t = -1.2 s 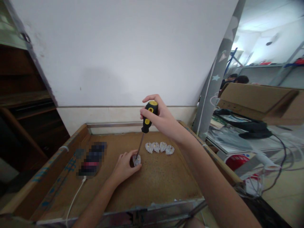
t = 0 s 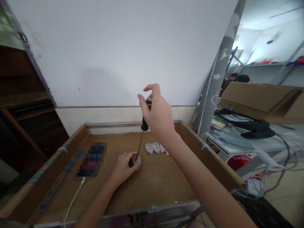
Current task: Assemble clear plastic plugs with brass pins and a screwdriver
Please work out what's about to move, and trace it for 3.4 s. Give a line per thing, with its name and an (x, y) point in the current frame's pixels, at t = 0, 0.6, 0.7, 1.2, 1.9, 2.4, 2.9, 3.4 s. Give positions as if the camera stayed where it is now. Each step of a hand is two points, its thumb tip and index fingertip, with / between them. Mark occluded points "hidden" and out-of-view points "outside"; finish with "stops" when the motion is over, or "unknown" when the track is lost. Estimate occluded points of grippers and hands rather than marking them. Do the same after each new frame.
black and yellow screwdriver: (144, 127) (144, 128) (144, 128) (145, 131) (140, 132) (142, 135) stops
right hand: (140, 96)/(142, 96) (144, 98)/(142, 94) (146, 102)/(139, 91) (142, 96)/(145, 99) (125, 100)/(138, 109) (128, 103)/(138, 111) (132, 103)/(135, 105) (138, 106)/(135, 98)

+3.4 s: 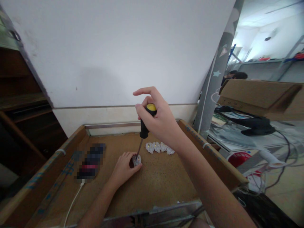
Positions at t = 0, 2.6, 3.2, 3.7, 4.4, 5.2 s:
black and yellow screwdriver: (143, 134) (137, 126) (139, 126) (139, 127) (140, 130) (134, 129)
left hand: (140, 164)/(138, 156) (137, 155)/(139, 155) (139, 160)/(138, 150) (140, 163)/(137, 156) (140, 164)/(138, 154) (140, 163)/(137, 148)

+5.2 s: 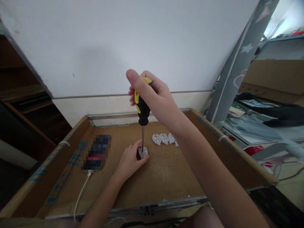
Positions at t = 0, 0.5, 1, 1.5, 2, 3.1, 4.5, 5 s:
black and yellow screwdriver: (143, 121) (149, 119) (148, 123) (148, 119) (154, 117) (184, 124) (168, 157) (168, 157)
left hand: (147, 156)/(143, 140) (147, 156)/(143, 141) (147, 156)/(143, 141) (147, 156)/(144, 140) (147, 156)/(144, 140) (136, 145)/(136, 139) (146, 153)/(144, 147) (146, 154)/(145, 148)
right hand: (125, 69)/(138, 89) (137, 73)/(146, 77) (130, 67)/(144, 90) (136, 90)/(147, 84) (149, 93)/(153, 80) (198, 111)/(229, 109) unknown

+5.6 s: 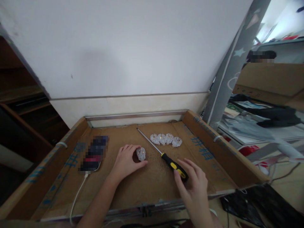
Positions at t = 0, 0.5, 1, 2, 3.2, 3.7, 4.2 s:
clear plastic plug cover: hidden (141, 153) (146, 144) (142, 141) stops
left hand: (145, 162)/(141, 148) (143, 164)/(142, 144) (144, 157)/(140, 141) (140, 143)/(140, 141) (133, 141)/(134, 139) (136, 141)/(137, 140) (136, 142)/(137, 141)
right hand: (178, 171)/(180, 160) (142, 155)/(140, 152) (143, 145)/(145, 139) (143, 140)/(141, 138) (146, 136)/(148, 132) (145, 135)/(147, 133) (144, 135)/(145, 134)

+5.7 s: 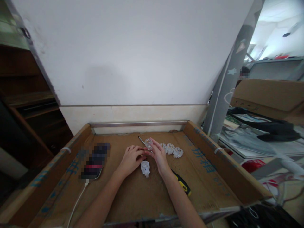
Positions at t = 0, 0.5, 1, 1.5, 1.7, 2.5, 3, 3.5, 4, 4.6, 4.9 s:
clear plastic plug cover: (149, 144) (147, 145) (143, 146) (143, 147) (143, 147) (143, 146) (146, 144) (146, 145) (144, 147) stops
small brass pin: (142, 156) (138, 155) hidden hidden hidden hidden (139, 154) (140, 151) (141, 147) (141, 147) hidden
left hand: (144, 157)/(147, 155) (136, 146)/(138, 142) (140, 148)/(141, 146) (140, 148)/(140, 146) (139, 148)/(140, 146) (139, 147)/(140, 146) (137, 150)/(138, 145) (135, 148)/(137, 145) (140, 149)/(141, 147) stops
right hand: (150, 143)/(149, 139) (148, 144)/(148, 139) (145, 147)/(144, 141) (144, 147)/(144, 141) (145, 147)/(144, 141) (145, 146)/(143, 142) (148, 144)/(149, 139) (146, 146)/(146, 140) (142, 149)/(142, 142) stops

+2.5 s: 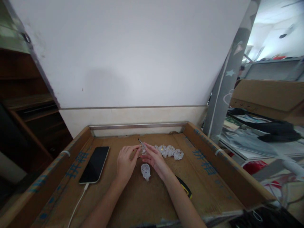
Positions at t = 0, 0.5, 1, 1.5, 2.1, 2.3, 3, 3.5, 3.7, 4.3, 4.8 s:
white plastic plug body: (146, 172) (146, 172) (146, 172) (146, 172) (146, 172) (146, 172) (146, 172) (146, 172) (146, 172) (145, 166) (139, 154)
clear plastic plug cover: (143, 149) (146, 146) (146, 147) (144, 150) (143, 149) (143, 149) (143, 151) (143, 152) (146, 150) (152, 147) (149, 152)
small brass pin: hidden (139, 156) (140, 153) (141, 150) (141, 149) hidden hidden hidden hidden hidden hidden
left hand: (139, 150)/(140, 148) (137, 152)/(138, 147) (135, 150)/(137, 147) (140, 151)/(141, 149) (141, 152)/(141, 150) (141, 152)/(142, 148) (139, 151)/(140, 146) (139, 151)/(142, 146) (142, 154)/(140, 145) (149, 177)/(147, 161) (142, 161)/(140, 148)
right hand: (145, 149)/(143, 144) (148, 146)/(149, 141) (146, 148)/(146, 142) (142, 152)/(142, 144) (141, 154)/(141, 144) (141, 153)/(141, 145) (145, 148)/(142, 145) (146, 149)/(142, 147) (149, 146)/(146, 146) (154, 142)/(153, 143) (145, 148)/(145, 147)

